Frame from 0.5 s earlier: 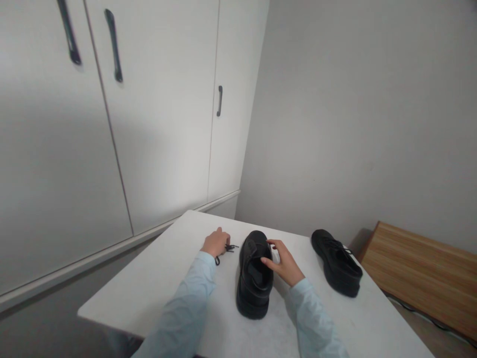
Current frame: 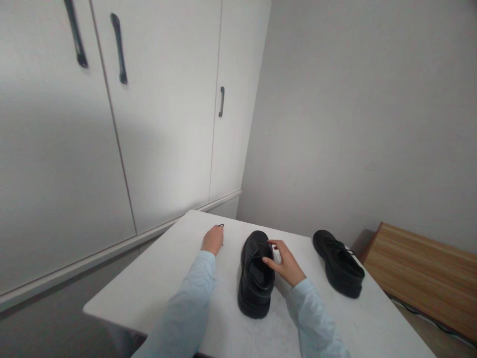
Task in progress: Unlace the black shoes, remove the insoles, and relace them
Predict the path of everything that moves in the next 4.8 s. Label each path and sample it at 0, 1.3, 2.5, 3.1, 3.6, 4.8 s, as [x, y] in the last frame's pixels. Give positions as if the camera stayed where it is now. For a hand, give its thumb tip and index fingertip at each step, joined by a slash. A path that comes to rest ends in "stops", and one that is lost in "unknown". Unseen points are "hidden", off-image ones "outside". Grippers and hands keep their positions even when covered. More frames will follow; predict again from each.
left hand: [220, 232]/[222, 234] [260, 239]/[261, 238] [263, 275]/[264, 271] unknown

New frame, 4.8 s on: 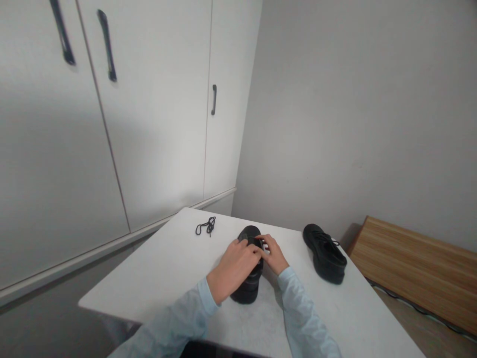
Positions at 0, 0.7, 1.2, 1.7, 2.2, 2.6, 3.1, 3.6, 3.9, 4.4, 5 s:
black leather shoe: [247, 266] [249, 263] [248, 254] [243, 259] stops
gray insole: hidden hidden [252, 268] [254, 274] [262, 286] [262, 279] [250, 256] [228, 238] [213, 235] [200, 231] [196, 224]
left hand: [255, 260]/[256, 259] [251, 273]/[253, 272] [248, 282]/[251, 287] [256, 299]/[265, 290] unknown
right hand: [255, 248]/[255, 240] [255, 246]/[255, 239] [258, 240]/[259, 240] [260, 253]/[254, 243] [271, 266]/[264, 269] [275, 257]/[268, 259] [263, 247]/[262, 247] [265, 240]/[263, 235] [263, 240]/[261, 238] [262, 241]/[261, 239] [260, 243]/[258, 242]

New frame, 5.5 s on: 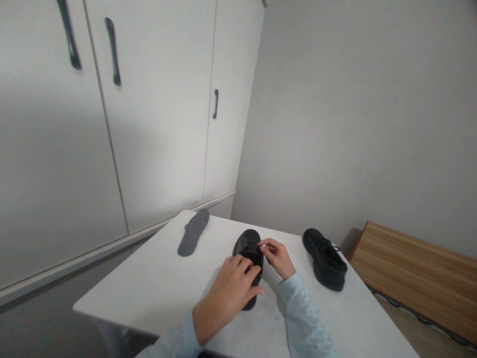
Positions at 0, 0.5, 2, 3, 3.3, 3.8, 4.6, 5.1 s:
black leather shoe: [247, 266] [247, 266] [196, 229] stops
black leather shoe: [325, 260] [325, 260] [325, 260] [325, 260] [325, 260] [320, 256] [309, 253] [269, 253]
left hand: [258, 291]/[260, 271] [252, 291]/[253, 280] [192, 238]/[196, 233] [243, 251]/[244, 253] [240, 251]/[241, 254] [238, 251]/[239, 254] [238, 250]/[240, 253] [239, 248]/[241, 250]
right hand: [259, 247]/[258, 247] [265, 247]/[264, 249] [265, 253]/[263, 254] [280, 246]/[278, 246] [297, 240]/[297, 238] [322, 254]/[329, 250] [307, 247]/[308, 243] [264, 249]/[264, 248]

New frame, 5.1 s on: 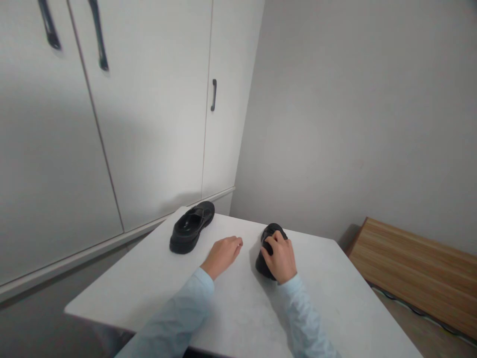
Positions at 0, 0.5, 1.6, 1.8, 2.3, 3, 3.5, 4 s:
black leather shoe: [272, 252] [254, 260] [251, 276] stops
black shoelace: hidden [257, 238] [259, 252] [258, 254] [259, 252] [264, 256] [246, 242] [256, 254]
left hand: [239, 246]/[241, 248] [245, 243]/[246, 239] [251, 255]/[255, 244] [251, 256]/[256, 245] [252, 257]/[255, 246] [252, 254]/[253, 253] [227, 228]/[227, 229] [257, 259]/[255, 254]
right hand: [265, 247]/[265, 246] [244, 268]/[246, 264] [269, 245]/[266, 236] [262, 260]/[255, 250] [261, 247]/[265, 252] [273, 236]/[275, 237] [261, 256]/[259, 251] [261, 256]/[257, 254]

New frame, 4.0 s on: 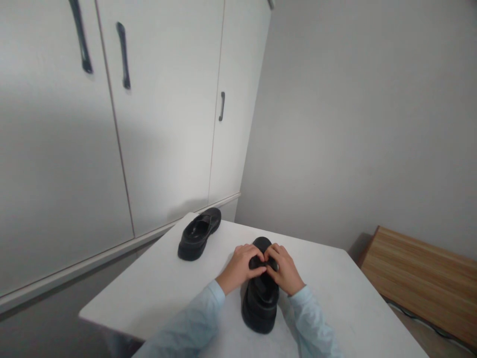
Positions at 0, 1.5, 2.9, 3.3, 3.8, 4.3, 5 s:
black shoelace: [264, 263] [264, 260] [272, 261] [275, 258] [276, 261] [273, 262] [265, 262]
left hand: [266, 269]/[264, 263] [260, 261]/[263, 262] [267, 266]/[265, 257] [267, 264]/[264, 261] [264, 267]/[266, 264] [262, 262]/[261, 258] [252, 237]/[256, 245]
right hand: [270, 266]/[266, 263] [271, 266]/[266, 262] [275, 254]/[276, 255] [284, 247]/[284, 249] [291, 243]/[296, 241] [288, 257]/[290, 242] [277, 253]/[277, 253]

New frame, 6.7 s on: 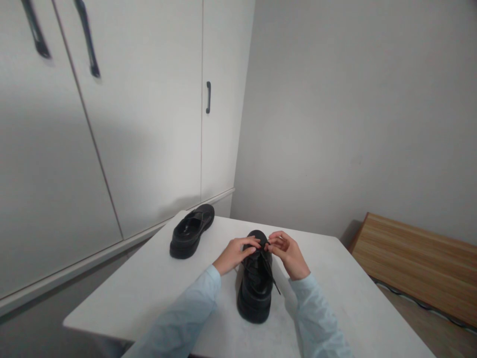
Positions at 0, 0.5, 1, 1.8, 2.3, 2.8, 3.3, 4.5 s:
black shoelace: [264, 253] [264, 250] [266, 248] [266, 246] [254, 251] stops
right hand: [269, 247]/[271, 239] [270, 242]/[273, 237] [272, 243]/[272, 239] [275, 245]/[271, 241] [261, 252]/[259, 239] stops

